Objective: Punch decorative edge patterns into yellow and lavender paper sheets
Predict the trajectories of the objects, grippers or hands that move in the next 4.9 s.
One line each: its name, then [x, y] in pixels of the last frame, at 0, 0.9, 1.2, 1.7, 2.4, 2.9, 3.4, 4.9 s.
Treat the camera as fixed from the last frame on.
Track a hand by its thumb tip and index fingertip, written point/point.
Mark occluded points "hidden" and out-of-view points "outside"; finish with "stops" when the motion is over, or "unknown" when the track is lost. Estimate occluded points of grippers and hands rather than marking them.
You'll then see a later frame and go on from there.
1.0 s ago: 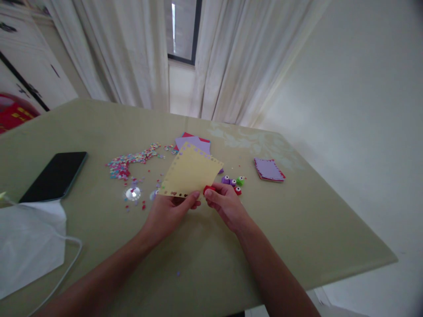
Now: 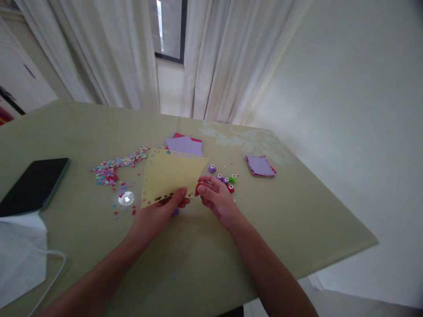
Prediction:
yellow paper sheet: [170, 176] [166, 171] [167, 172] [170, 174] [160, 171] [166, 173] [172, 176] [178, 177]
red craft punch: [200, 188] [195, 197] stops
purple craft punch: [220, 178] [216, 180] [202, 186] [195, 194] [198, 187] [199, 186] [202, 186] [199, 189]
left hand: [188, 189]/[187, 197] [185, 188]/[184, 195] [183, 188]/[182, 198] [187, 190]/[185, 195] [180, 185]/[180, 196] [184, 189]/[183, 196] [187, 192]/[186, 198] [193, 194]/[191, 201]
right hand: [198, 185]/[198, 184] [213, 181]/[214, 176] [206, 177]/[209, 176] [197, 183]/[192, 187] [194, 190]/[194, 180] [196, 188]/[195, 189] [197, 187]/[198, 190] [193, 189]/[193, 197]

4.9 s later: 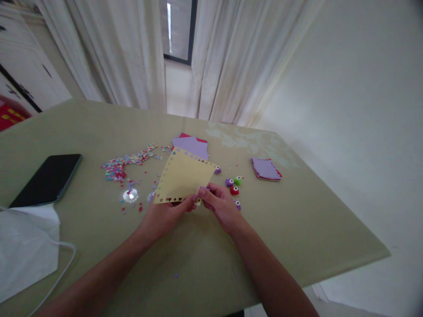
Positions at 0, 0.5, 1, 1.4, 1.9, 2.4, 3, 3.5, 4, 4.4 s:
yellow paper sheet: [184, 177] [183, 176] [182, 178] [174, 173] [167, 174] [172, 178] [172, 172] [174, 175] [182, 178] [185, 179]
purple craft punch: [204, 189] [203, 189] [204, 189] [211, 183] [206, 192] stops
purple craft punch: [217, 170] [217, 170] [217, 170] [217, 170] [217, 170] [216, 179] [210, 183] [206, 186] [202, 188] [202, 191]
left hand: [198, 194]/[195, 200] [197, 194]/[197, 197] [199, 195]/[196, 200] [192, 190]/[188, 197] [189, 188]/[188, 201] [188, 188]/[190, 201] [190, 186]/[185, 190] [188, 189]/[189, 199] [193, 192]/[192, 197] [193, 194]/[192, 199]
right hand: [198, 189]/[198, 197] [198, 188]/[199, 197] [195, 193]/[197, 195] [209, 179]/[208, 184] [215, 177]/[213, 172] [218, 180]/[215, 176] [202, 186]/[215, 182] [196, 192]/[212, 186] [201, 187]/[208, 184] [195, 192]/[195, 193]

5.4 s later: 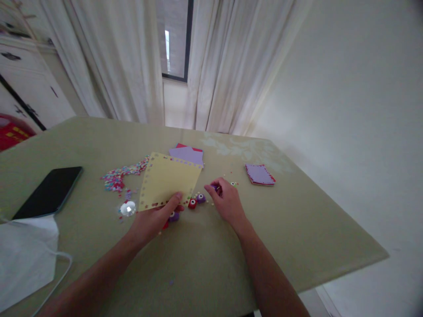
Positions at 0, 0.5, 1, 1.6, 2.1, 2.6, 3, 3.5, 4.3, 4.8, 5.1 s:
yellow paper sheet: [169, 181] [169, 183] [169, 183] [164, 180] [167, 180] [171, 180] [175, 181] [180, 184] [168, 178] stops
purple craft punch: [215, 188] [208, 198] stops
red craft punch: hidden hidden [224, 192] [199, 188] [197, 190] [199, 189] [195, 193] [196, 194] [213, 189] [217, 189] [213, 192]
left hand: [182, 194]/[180, 202] [182, 195]/[180, 210] [182, 191]/[185, 203] [182, 190]/[180, 191] [179, 187]/[180, 190] [184, 192]/[181, 197] [185, 193]/[182, 202] [190, 199]/[186, 204] [184, 191]/[181, 201] [182, 192]/[179, 201] [182, 192]/[178, 207]
right hand: [205, 186]/[209, 189] [219, 187]/[221, 185] [225, 195]/[225, 186] [194, 192]/[196, 185] [201, 188]/[197, 185] [196, 194]/[199, 185] [191, 200]/[197, 190] [193, 193]/[193, 198] [203, 191]/[206, 189] [215, 185]/[214, 189] [221, 183]/[217, 183]

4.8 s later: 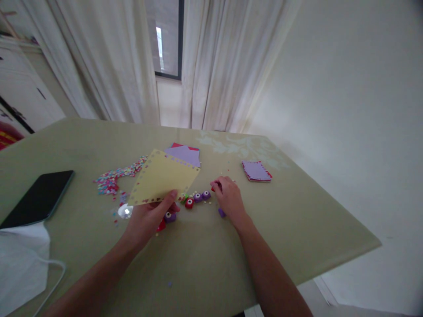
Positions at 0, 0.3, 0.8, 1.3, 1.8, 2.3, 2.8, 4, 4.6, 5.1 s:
yellow paper sheet: [163, 178] [162, 179] [162, 179] [159, 181] [163, 187] [165, 189] [169, 190] [168, 188] [168, 185] [164, 183]
purple craft punch: [219, 184] [219, 184] [224, 186] [221, 182] [201, 189] [198, 191] [194, 193] [223, 178] [216, 191] [216, 191]
green craft punch: [230, 185] [230, 185] [230, 185] [230, 185] [230, 185] [230, 185] [230, 185] hidden [230, 186] [207, 187]
left hand: [178, 192]/[175, 202] [177, 192]/[175, 207] [173, 194]/[172, 208] [174, 190]/[173, 195] [180, 196]/[177, 192] [180, 199]/[178, 191] [184, 202]/[182, 191] [182, 200]/[178, 191] [180, 197]/[179, 212] [183, 194]/[180, 201]
right hand: [212, 183]/[212, 187] [218, 181]/[214, 181] [222, 187]/[220, 182] [217, 182]/[219, 177] [198, 190]/[197, 189] [191, 193]/[193, 195] [191, 193]/[191, 202] [215, 179]/[217, 178] [227, 187]/[228, 179] [206, 181]/[200, 184]

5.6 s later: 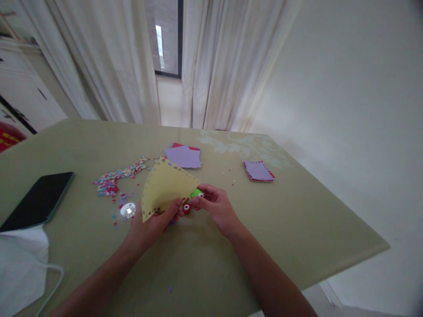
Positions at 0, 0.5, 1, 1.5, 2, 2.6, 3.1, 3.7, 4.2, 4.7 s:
yellow paper sheet: [168, 186] [172, 188] [177, 190] [177, 190] [173, 188] [169, 187] [166, 187] [169, 188] [174, 191] [176, 192]
purple craft punch: [217, 191] [217, 191] [217, 191] [217, 191] [217, 191] [217, 191] [217, 183] [200, 190] [199, 194] [199, 196]
green craft punch: [196, 195] [198, 195] [196, 196] [197, 196] [204, 194] [228, 185] stops
left hand: [184, 198]/[181, 205] [184, 201]/[182, 205] [188, 205]/[188, 208] [188, 205]/[188, 209] [188, 202]/[186, 206] [185, 199]/[182, 208] [178, 194]/[178, 197] [179, 194]/[179, 197] [184, 197]/[187, 195] [184, 198]/[188, 198]
right hand: [191, 199]/[192, 191] [186, 206]/[195, 196] [193, 195]/[192, 199] [190, 197]/[190, 199] [203, 187]/[203, 188] [217, 187]/[218, 178] [211, 187]/[218, 180] [199, 191]/[197, 188] [196, 195]/[196, 197] [192, 199]/[195, 198]

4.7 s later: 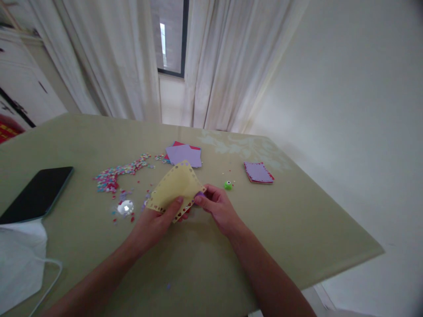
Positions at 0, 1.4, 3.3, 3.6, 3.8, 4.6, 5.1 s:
yellow paper sheet: [177, 190] [167, 187] [174, 191] [167, 187] [163, 184] stops
purple craft punch: hidden [197, 221] hidden [183, 209] [191, 197] [196, 190] [195, 191]
left hand: [185, 197]/[188, 197] [177, 195]/[177, 207] [184, 201]/[183, 212] unknown
right hand: [193, 198]/[196, 197] [191, 184]/[184, 182] [177, 213]/[176, 200] [176, 214]/[177, 202] [188, 204]/[187, 193] [199, 188]/[196, 184] [197, 190]/[195, 187]

